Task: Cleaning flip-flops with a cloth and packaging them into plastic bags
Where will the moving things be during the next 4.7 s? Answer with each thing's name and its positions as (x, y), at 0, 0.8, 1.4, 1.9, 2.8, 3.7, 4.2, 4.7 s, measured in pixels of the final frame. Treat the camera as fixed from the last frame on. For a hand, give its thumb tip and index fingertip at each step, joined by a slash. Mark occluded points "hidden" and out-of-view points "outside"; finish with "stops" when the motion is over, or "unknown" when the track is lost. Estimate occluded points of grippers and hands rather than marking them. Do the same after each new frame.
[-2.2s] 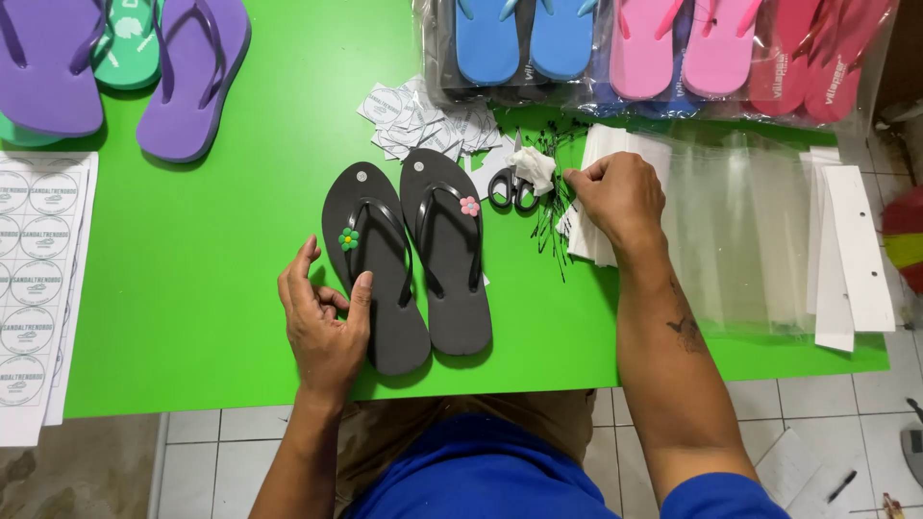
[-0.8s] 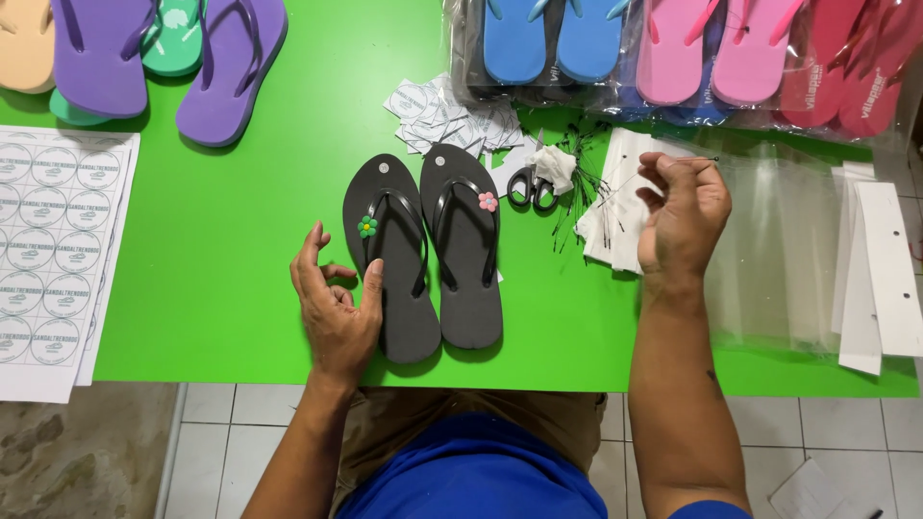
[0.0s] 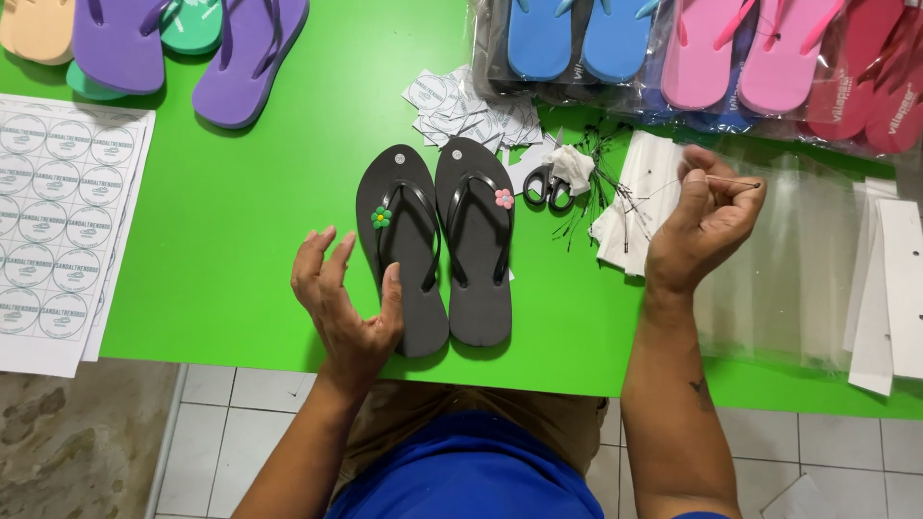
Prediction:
thin black loop tag fastener: (724, 179) (703, 189) (759, 185) (747, 180) (463, 231) (456, 226) (466, 207) (464, 205)
left hand: (391, 267)/(351, 241) (612, 192)/(615, 198) (632, 196)/(636, 166) (644, 192)/(633, 188) (442, 248)/(425, 244) (428, 223)/(412, 223) (459, 204)/(455, 201) (453, 203)/(452, 195)
right hand: (703, 176)/(711, 192) (700, 171)/(708, 183) (746, 178)/(743, 188) (750, 174)/(749, 191) (496, 219)/(492, 218) (484, 220)/(494, 218) (470, 206)/(477, 200) (472, 210)/(478, 204)

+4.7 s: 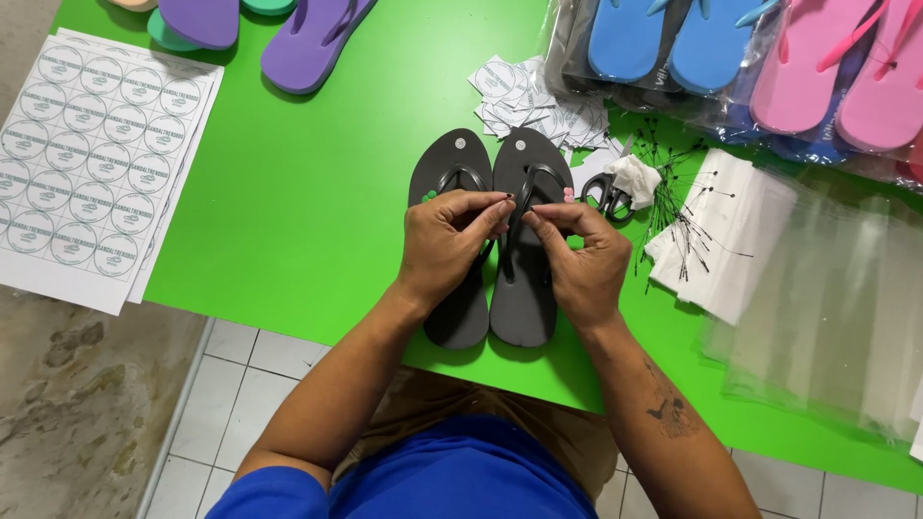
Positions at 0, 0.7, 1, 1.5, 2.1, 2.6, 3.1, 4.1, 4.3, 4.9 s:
black flip-flop with green flower: (453, 239) (453, 239) (453, 239) (453, 239) (453, 239) (453, 239) (453, 239) (379, 111) (400, 30) (407, 34)
black flip-flop with pink flower: (528, 236) (528, 236) (528, 236) (528, 236) (528, 236) (528, 236) (528, 236) (472, 114) (481, 41) (476, 48)
left hand: (508, 203)/(508, 195) (511, 211)/(510, 198) (511, 211)/(510, 200) (517, 210)/(521, 205) (510, 206)/(511, 207) (515, 206)/(514, 205) (516, 204)/(516, 206) (441, 87)/(462, 20) (451, 8)/outside (501, 123)/(502, 78)
right hand: (527, 213)/(534, 207) (519, 215)/(525, 211) (519, 216)/(525, 211) (519, 214)/(526, 209) (526, 215)/(528, 214) (527, 211)/(528, 214) (521, 209)/(523, 209) (631, 216)/(617, 206) (605, 222)/(597, 214) (569, 223)/(563, 211)

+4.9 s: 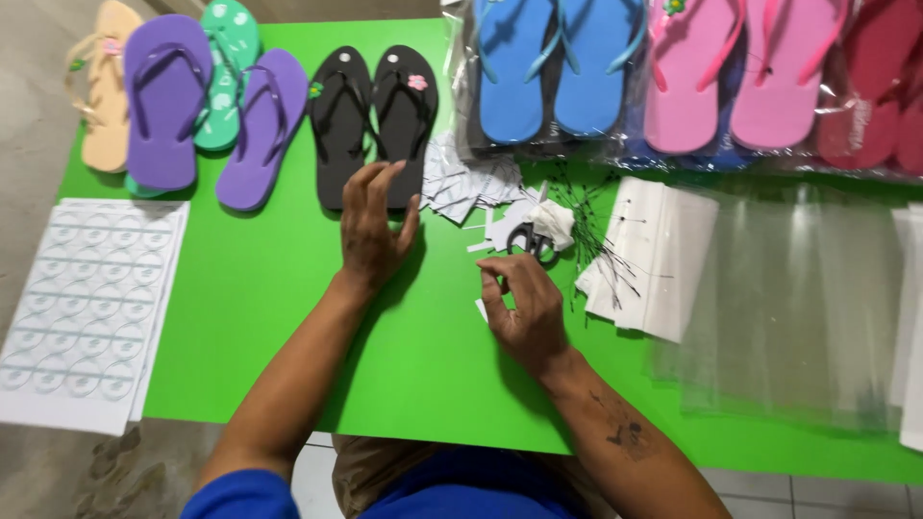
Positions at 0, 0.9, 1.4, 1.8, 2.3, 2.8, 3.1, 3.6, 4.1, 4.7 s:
clear plastic bag with white header: hidden (822, 313) (814, 317) (698, 408) (668, 391) (652, 397) (430, 331) (350, 330) (366, 323) (366, 323)
left hand: (414, 197)/(398, 164) (417, 309)/(416, 290) (419, 310)/(418, 296) (459, 380)/(501, 334) (538, 383)/(528, 336) (459, 354)/(462, 344) (290, 328)/(289, 328) (326, 316)/(301, 281) (349, 326)/(335, 271) (318, 195)/(271, 188)
right hand: (487, 276)/(481, 266) (697, 298)/(720, 317) (752, 294)/(761, 313) (608, 358)/(634, 353) (761, 414)/(865, 456) unknown

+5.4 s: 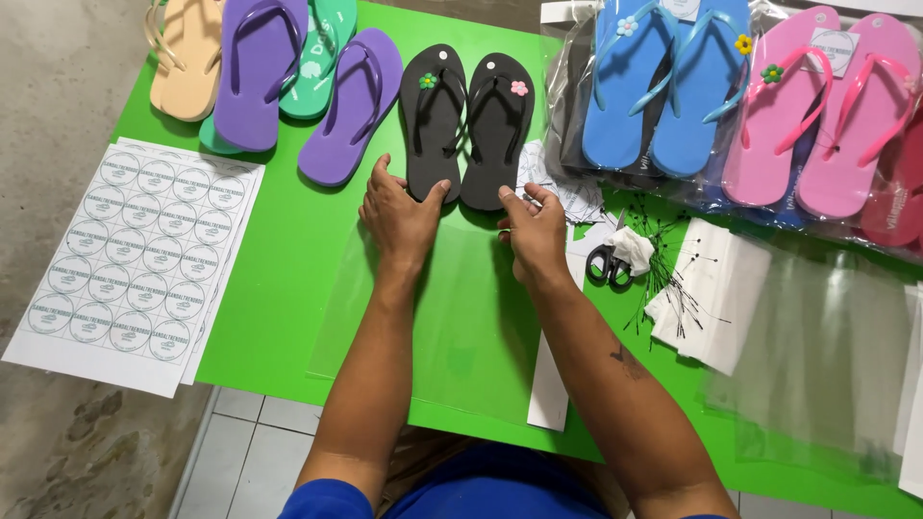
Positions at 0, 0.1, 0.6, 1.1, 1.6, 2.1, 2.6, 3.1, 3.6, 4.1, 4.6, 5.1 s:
black flip-flop with green flower: (434, 124) (438, 127) (470, 121) (504, 185) (552, 251) (607, 389) (735, 406) (675, 357) (666, 323) (585, 321) (579, 300) (581, 293)
black flip-flop with pink flower: (495, 133) (508, 129) (538, 137) (611, 189) (639, 290) (631, 484) (719, 499) (674, 455) (647, 399) (563, 391) (550, 346) (544, 330)
clear plastic bag with white header: (447, 314) (447, 314) (447, 314) (447, 314) (447, 314) (447, 314) (447, 314) (449, 314) (447, 312) (481, 313) (497, 274) (502, 286)
left hand: (445, 187)/(386, 158) (446, 185)/(403, 161) (492, 192)/(467, 179) (548, 270)/(532, 264) (563, 357)/(542, 340) (560, 471)/(547, 443) (584, 357)/(576, 287) (548, 344)/(549, 293) (531, 343)/(547, 295) (581, 343)/(605, 296) (546, 376)/(557, 323) (557, 398)/(569, 345)
right hand: (504, 190)/(526, 191) (503, 184)/(518, 188) (533, 212)/(533, 210) (596, 297)/(594, 287) (740, 311)/(691, 281) (690, 389)/(674, 376) (826, 449)/(817, 427) (766, 391)/(752, 376) (750, 352)/(752, 345) (669, 349)/(668, 347) (657, 357)/(680, 328) (616, 360)/(656, 339)

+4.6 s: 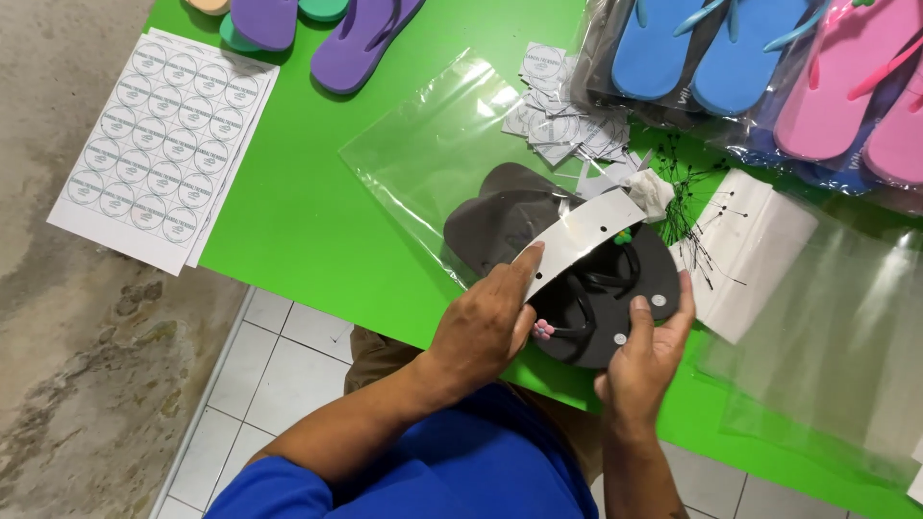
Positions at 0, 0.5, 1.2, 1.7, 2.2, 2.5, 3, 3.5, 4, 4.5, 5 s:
black flip-flop with green flower: (580, 238) (581, 229) (543, 220) (535, 220) (520, 210) (502, 194) (468, 191) (489, 189) (481, 192) (479, 191) (473, 193)
black flip-flop with pink flower: (541, 281) (534, 263) (501, 264) (498, 261) (481, 254) (466, 254) (438, 246) (465, 261) (452, 272) stops
clear plastic bag with white header: (490, 195) (492, 206) (455, 216) (453, 204) (445, 213) (470, 231) (468, 239) (489, 241) stops
left hand: (521, 302)/(537, 245) (528, 324)/(543, 267) (520, 311)/(547, 251) (519, 296)/(547, 248) (516, 303)/(546, 260) (548, 335)/(586, 303) (524, 297)/(526, 245) (428, 191)/(423, 166) (413, 194)/(403, 154) (399, 215)/(387, 174) (389, 208)/(386, 154)
right hand: (646, 300)/(679, 275) (599, 296)/(649, 282) (563, 300)/(587, 266) (563, 288)/(569, 279) (565, 252)/(558, 254) (552, 276)/(551, 263) (496, 232)/(525, 212) (532, 279)/(552, 256) (520, 292)/(525, 262) (520, 287)/(560, 254) (538, 279)/(565, 234)

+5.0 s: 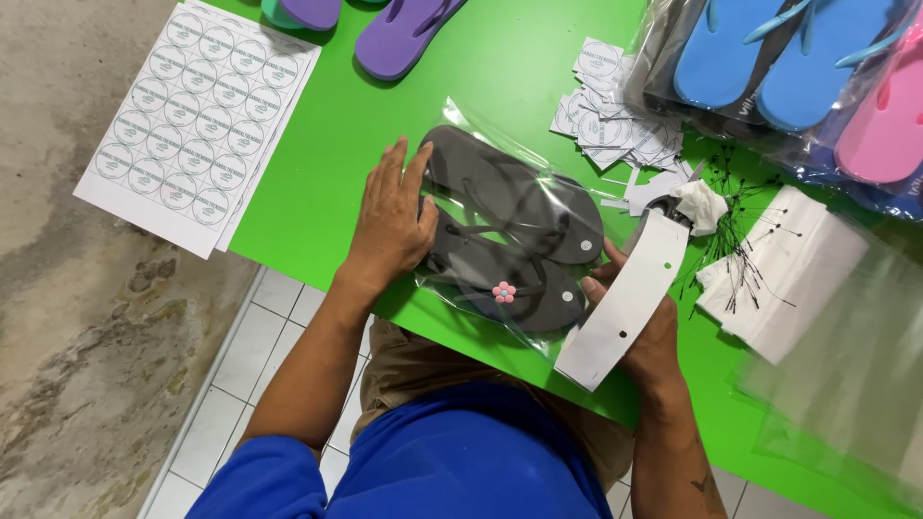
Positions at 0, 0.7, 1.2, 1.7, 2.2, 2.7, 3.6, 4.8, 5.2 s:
small square paper logo label: hidden hidden hidden hidden (593, 141) (594, 126) (735, 310) (573, 269) (563, 269)
left hand: (432, 203)/(433, 148) (481, 210)/(472, 161) (487, 187)/(471, 155) (589, 142)/(594, 113) (568, 140)/(555, 143) (591, 127)/(595, 127) (580, 246)/(588, 242) (475, 215)/(465, 203) (502, 241)/(481, 191)
right hand: (583, 287)/(612, 243) (551, 308)/(600, 228) (657, 322)/(666, 303) (707, 363)/(707, 358) (713, 364)/(711, 359) (705, 361)/(704, 356) (737, 317)/(730, 334) (592, 268)/(590, 284) (704, 284)/(646, 289)

